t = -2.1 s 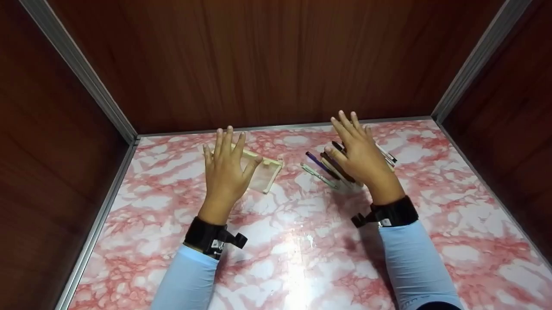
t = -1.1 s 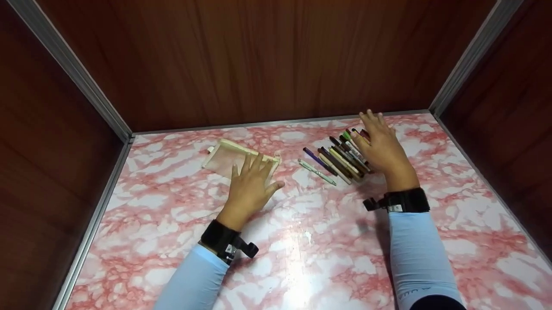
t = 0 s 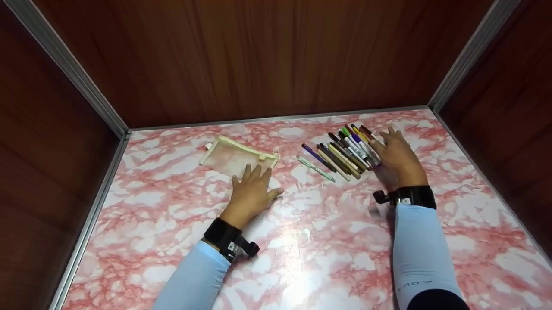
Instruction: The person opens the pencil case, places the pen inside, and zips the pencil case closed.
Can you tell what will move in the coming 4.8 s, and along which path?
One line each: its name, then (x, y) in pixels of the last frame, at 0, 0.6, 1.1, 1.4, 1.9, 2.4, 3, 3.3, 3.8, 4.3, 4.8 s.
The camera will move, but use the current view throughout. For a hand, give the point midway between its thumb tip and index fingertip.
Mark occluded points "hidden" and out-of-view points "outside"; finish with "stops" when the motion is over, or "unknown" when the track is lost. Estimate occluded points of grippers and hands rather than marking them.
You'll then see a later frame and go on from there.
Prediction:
white marker with brown cap: (373, 139) (374, 140) (377, 144) (377, 145) (375, 146) (375, 145) (380, 138) (371, 129) (316, 130) (274, 137) (260, 147)
left hand: (281, 175) (271, 179) (265, 180) (264, 170) (262, 173) (261, 177) (258, 169) (255, 164) (252, 163) stops
right hand: (380, 134) (382, 144) (384, 146) (386, 146) (385, 150) (382, 150) (391, 141) (382, 132) (331, 131) (285, 140) (268, 150)

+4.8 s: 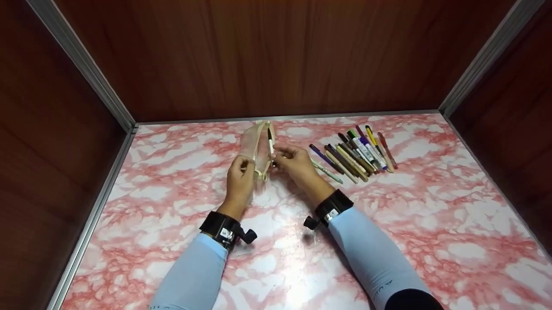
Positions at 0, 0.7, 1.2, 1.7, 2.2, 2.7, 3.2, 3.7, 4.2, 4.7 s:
white marker with brown cap: (272, 146) (270, 150) (269, 151) (262, 156) (249, 154) stops
right hand: (276, 149) (274, 151) (273, 152) (269, 159) (292, 142) (362, 124) (399, 139) (395, 146) stops

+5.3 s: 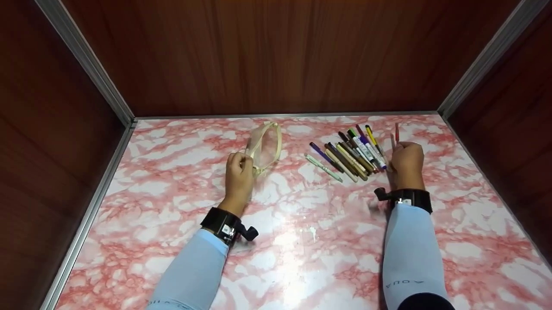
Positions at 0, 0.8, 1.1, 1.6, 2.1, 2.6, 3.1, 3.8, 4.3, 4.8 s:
red pen: (398, 139) (395, 130) (386, 126) (354, 115) (312, 123) (287, 140) (278, 147) (277, 141) (268, 146) (264, 150)
right hand: (402, 140) (397, 132) (386, 127) (356, 116) (315, 126) (292, 139) (283, 145) stops

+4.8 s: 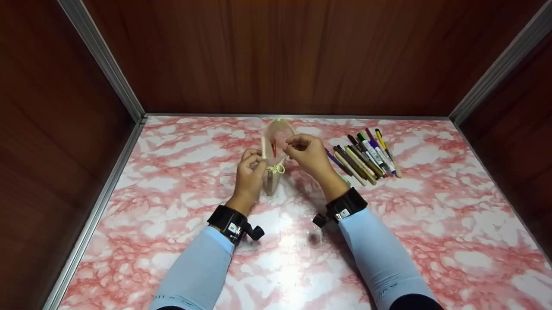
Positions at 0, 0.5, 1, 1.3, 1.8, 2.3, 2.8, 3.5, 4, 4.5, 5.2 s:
cream mesh pencil case: (275, 155) (271, 151) (261, 149) (269, 149) (272, 151) (274, 154) stops
beige pen: (392, 161) (392, 161) (392, 161) (392, 161) (392, 161) (388, 155) (389, 153) (398, 143) (399, 135) (363, 125) (308, 140)
left hand: (272, 161) (267, 159) (261, 157) (269, 159) stops
right hand: (289, 143) (304, 134) (358, 128) (384, 137) (400, 147) (394, 148) (393, 153) (404, 137) (407, 124) (373, 115) (325, 129)

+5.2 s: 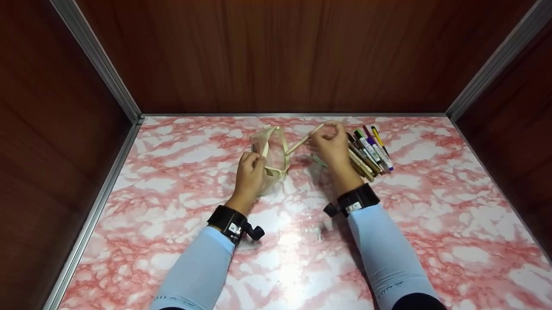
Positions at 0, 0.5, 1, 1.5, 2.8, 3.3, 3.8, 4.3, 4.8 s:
beige pen: (305, 139) (288, 152) (279, 155) hidden hidden hidden hidden hidden hidden
right hand: (322, 127) (300, 141) (287, 149) (299, 143) (392, 129) (403, 134) (395, 142) (389, 143) (390, 146)

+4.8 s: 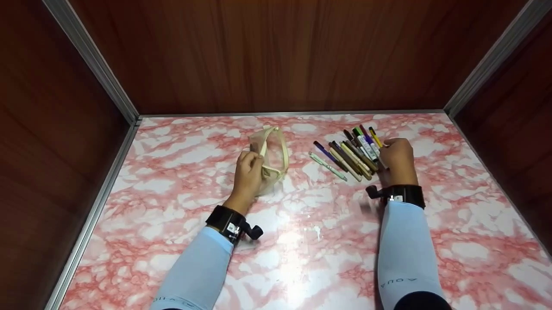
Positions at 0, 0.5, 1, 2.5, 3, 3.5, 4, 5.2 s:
yellow and black pen: (379, 142) (383, 142) (382, 126) (354, 122) (335, 126) (318, 132) (299, 141) hidden
thin pink pen: (370, 138) (377, 142) (387, 149) stops
right hand: (388, 143) (390, 141) (390, 122) (363, 110) (346, 114) (328, 121) (310, 131) (290, 149)

